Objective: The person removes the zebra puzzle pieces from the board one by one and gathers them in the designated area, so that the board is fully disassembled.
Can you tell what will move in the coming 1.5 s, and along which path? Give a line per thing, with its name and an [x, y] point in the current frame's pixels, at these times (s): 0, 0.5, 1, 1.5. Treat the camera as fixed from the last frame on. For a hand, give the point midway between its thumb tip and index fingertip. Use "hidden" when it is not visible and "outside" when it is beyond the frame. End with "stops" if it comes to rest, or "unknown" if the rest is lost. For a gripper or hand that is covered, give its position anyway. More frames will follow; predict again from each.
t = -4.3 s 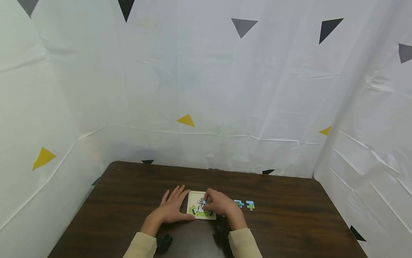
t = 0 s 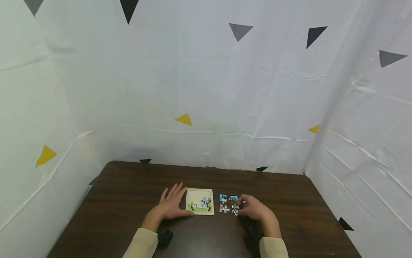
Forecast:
right hand: [238, 205] [233, 198] [208, 195] [206, 197]

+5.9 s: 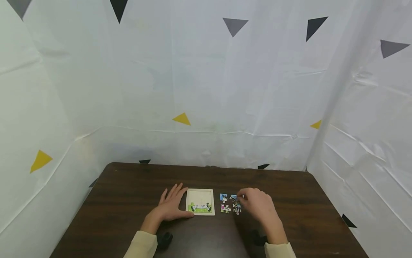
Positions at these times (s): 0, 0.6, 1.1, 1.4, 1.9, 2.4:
blue and green puzzle piece: [238, 201] [248, 208] stops
right hand: [237, 195] [248, 203] [248, 208] [247, 208] [250, 206] [246, 199]

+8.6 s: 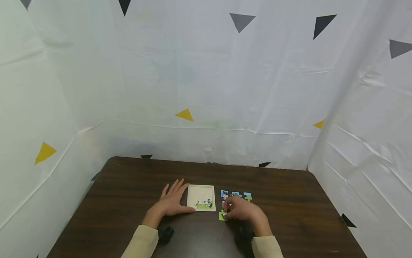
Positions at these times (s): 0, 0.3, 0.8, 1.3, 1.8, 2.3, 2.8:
right hand: [226, 210] [229, 212] [225, 201] [206, 200] stops

